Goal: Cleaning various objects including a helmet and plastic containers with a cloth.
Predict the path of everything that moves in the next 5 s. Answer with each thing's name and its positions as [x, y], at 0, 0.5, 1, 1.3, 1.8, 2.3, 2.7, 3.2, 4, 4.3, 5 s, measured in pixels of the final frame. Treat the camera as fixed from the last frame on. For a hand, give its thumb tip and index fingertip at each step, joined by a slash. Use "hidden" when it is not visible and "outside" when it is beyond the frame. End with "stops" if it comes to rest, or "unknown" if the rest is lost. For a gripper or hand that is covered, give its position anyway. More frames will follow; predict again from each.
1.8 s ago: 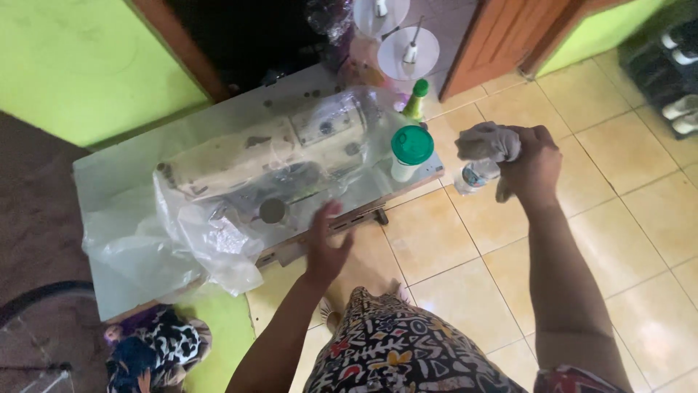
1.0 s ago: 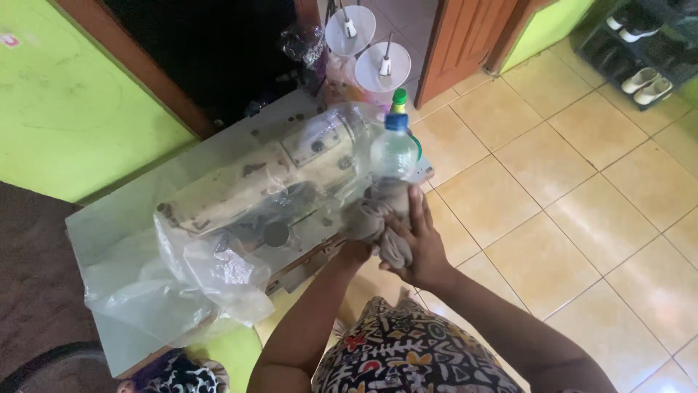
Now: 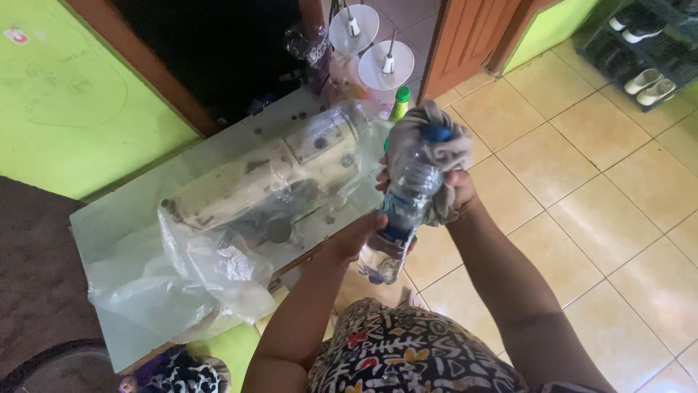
grey cloth: [442, 153] [392, 179] [380, 219] [379, 239] [382, 221] [429, 205] [445, 151] [402, 137] [416, 177] [433, 183] [424, 180]
clear water bottle with blue cap: [406, 202] [357, 173] [344, 189] [353, 194] [312, 199] [319, 203] [317, 207] [320, 200] stops
plastic tumbler with green lid: [402, 151] [402, 151] [402, 151] [402, 151] [402, 151] [402, 151] [402, 151] [393, 160] [416, 195] [425, 190] [459, 192]
left hand: [377, 217]/[407, 221] [364, 211]/[359, 193] [374, 207]/[338, 182] [380, 212]/[347, 190] [349, 205]/[315, 194] [340, 214]/[312, 203] [340, 219]/[303, 211] [338, 242]/[314, 233] [426, 222]/[408, 185] [433, 219]/[416, 181] [448, 216]/[444, 181]
right hand: [438, 184]/[390, 149] [372, 207]/[374, 194] [386, 177]/[358, 172] [384, 193]/[362, 197] [379, 204]/[375, 204] [427, 195]/[428, 191] [429, 161]/[447, 160] [394, 168]/[419, 129] [416, 216]/[425, 181] [432, 197]/[450, 184] [429, 177]/[441, 162]

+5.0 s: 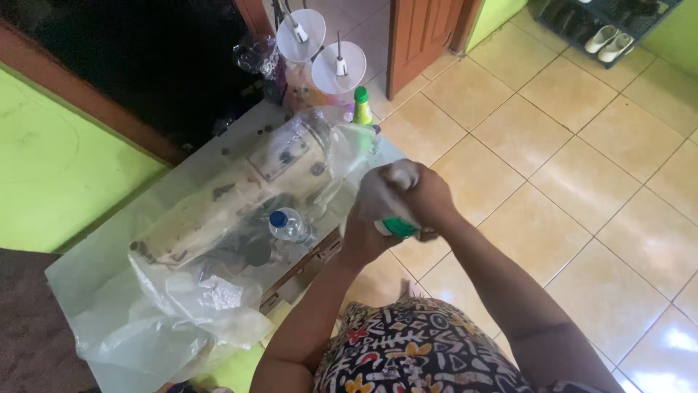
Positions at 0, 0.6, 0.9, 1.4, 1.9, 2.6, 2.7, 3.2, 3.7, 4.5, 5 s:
grey cloth: [385, 192] [413, 180] [438, 185] [403, 171] [393, 175] [379, 191] [380, 165] [364, 206] [347, 195] [369, 163] [399, 156]
plastic tumbler with green lid: [396, 225] [400, 218] [393, 220] [373, 209] [366, 205] [375, 190] [379, 201] [374, 187] [353, 174] [366, 198] [369, 191]
left hand: [410, 229]/[397, 198] [410, 236]/[393, 186] [407, 237]/[396, 186] [364, 184]/[359, 170] [350, 182]/[352, 164] [344, 182]/[384, 179] [347, 184]/[382, 180] [355, 197]/[370, 189] [358, 181]/[375, 175] [341, 185]/[370, 181] [362, 195]/[366, 180]
right hand: [390, 189]/[399, 171] [411, 200]/[406, 178] [431, 187]/[415, 175] [404, 202]/[401, 199] [377, 201]/[382, 165] [359, 221]/[370, 171] [374, 187]/[381, 143] [374, 219]/[377, 175] [362, 235]/[357, 191] [377, 180]/[385, 140] [392, 173]/[380, 165]

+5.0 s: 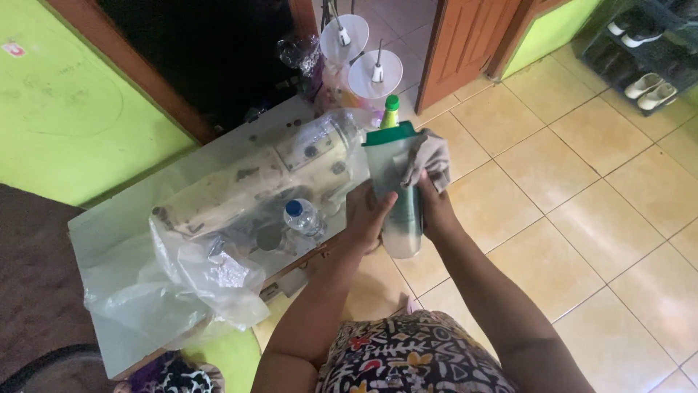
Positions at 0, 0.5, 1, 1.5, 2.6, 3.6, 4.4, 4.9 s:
grey cloth: [430, 162] [403, 232] [417, 227] [443, 211] [436, 191] [411, 163] [425, 195] [379, 186]
plastic tumbler with green lid: [397, 191] [381, 181] [374, 177] [353, 183] [351, 190] [345, 189] stops
left hand: [391, 193]/[395, 180] [402, 206]/[359, 174] [404, 202]/[383, 177] [368, 201]/[344, 179] [364, 215]/[328, 191] [388, 248]/[376, 235] [394, 192]/[409, 185] [368, 188]/[392, 178]
right hand: [421, 176]/[409, 168] [413, 192]/[390, 191] [419, 195]/[405, 191] [445, 191]/[446, 185] [432, 188]/[446, 180] [416, 158]/[414, 146] [434, 183]/[428, 153] [365, 198]/[368, 170]

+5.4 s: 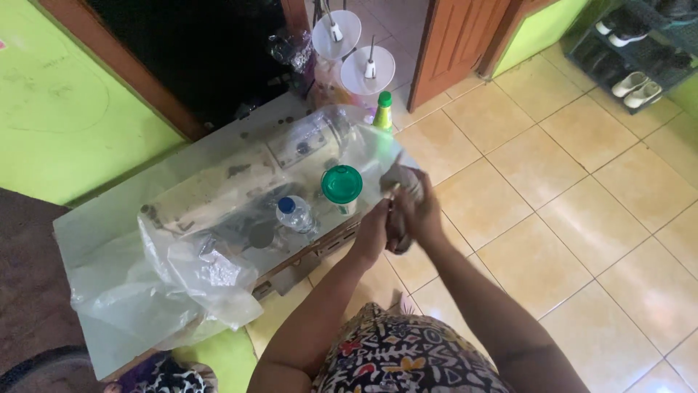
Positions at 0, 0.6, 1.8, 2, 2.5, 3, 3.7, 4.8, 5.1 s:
grey cloth: [401, 196] [391, 198] [372, 186] [380, 202] [383, 200] [410, 187] [444, 195] [398, 125] [425, 141]
small glass bottle with gold cap: [392, 196] [386, 204] hidden hidden hidden [383, 170] [379, 171] [383, 162] [381, 160]
green bottle with yellow label: [383, 115] [383, 115] [383, 115] [383, 115] [383, 115] [383, 115] [383, 115] [395, 111] [417, 135]
left hand: [380, 196]/[396, 209] [372, 196]/[392, 199] [353, 178]/[377, 167] [356, 179]/[383, 171] [369, 183]/[389, 182] [379, 185]/[398, 180] [382, 185]/[370, 176] [398, 187]/[364, 175] [401, 186]/[383, 171]
right hand: [395, 188]/[405, 168] [402, 203]/[396, 188] [371, 228]/[366, 196] [375, 230]/[380, 206] [379, 223]/[386, 198] [394, 226]/[403, 183] [436, 195]/[443, 185] [391, 119]/[392, 100] [427, 130]/[424, 112]

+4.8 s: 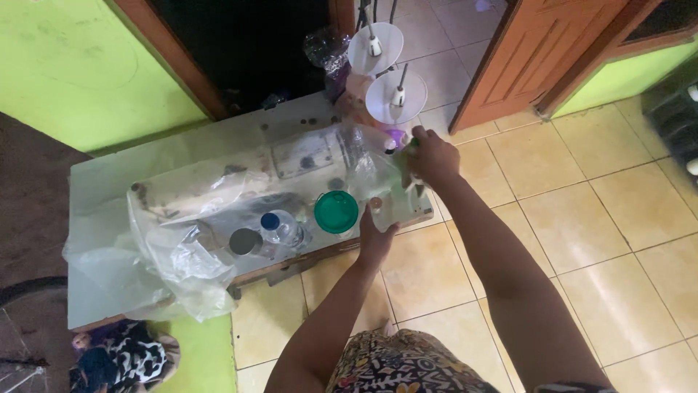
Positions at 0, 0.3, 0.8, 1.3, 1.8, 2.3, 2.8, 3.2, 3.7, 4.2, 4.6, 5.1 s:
grey cloth: [412, 164] [434, 192] [451, 226] [419, 189] [420, 199] [441, 212] [452, 188] [446, 204] [463, 222] [376, 234] [410, 209] [465, 193]
green bottle with yellow label: [412, 150] [426, 184] [420, 225] [406, 245] [398, 254] [403, 257] [409, 244] [408, 249] [404, 259] [394, 205] [387, 244] [418, 237]
left hand: [399, 224]/[368, 203] [399, 228]/[386, 205] [410, 221]/[421, 210] [400, 222]/[420, 224] [394, 228]/[413, 238] [405, 269]/[417, 252] [397, 227]/[416, 243] [400, 228]/[420, 248] [384, 250]/[414, 260] [391, 211]/[415, 209] [383, 210]/[406, 218] [406, 237]/[416, 226]
right hand: [407, 156]/[414, 137] [438, 180]/[441, 161] [450, 210]/[457, 189] [394, 207]/[413, 173] [401, 211]/[422, 185] [432, 215]/[443, 168] [435, 198]/[461, 171] [421, 223]/[452, 190] [473, 208]/[462, 187] [363, 272]/[373, 235] [386, 240]/[426, 208] [443, 194]/[443, 191]

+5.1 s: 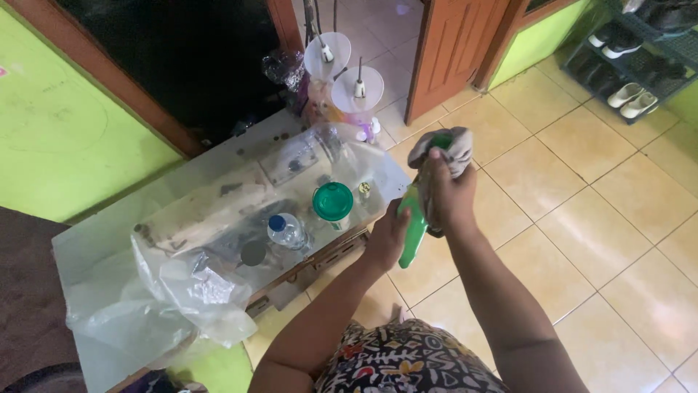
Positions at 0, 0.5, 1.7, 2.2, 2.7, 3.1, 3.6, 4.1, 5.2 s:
grey cloth: [445, 156] [436, 166] [441, 183] [423, 204] [437, 200] [421, 231] [422, 229] [442, 209] [369, 215]
green bottle with yellow label: [416, 207] [413, 202] [430, 232] [392, 160] [367, 167] [370, 175] [378, 189] [317, 202] [302, 248]
left hand: [406, 209]/[410, 201] [393, 196]/[410, 204] [412, 209]/[439, 256] [378, 186]/[399, 183] [370, 165]/[384, 153] [386, 172]/[377, 160] [406, 195]/[386, 174] [341, 200]/[320, 187] [316, 243]/[301, 232]
right hand: [427, 162]/[426, 160] [429, 172]/[425, 169] [460, 191]/[439, 158] [385, 236]/[402, 213] [412, 219]/[430, 189] [452, 179]/[415, 181] [425, 206]/[424, 202] [428, 207]/[430, 192] [354, 205]/[351, 178]

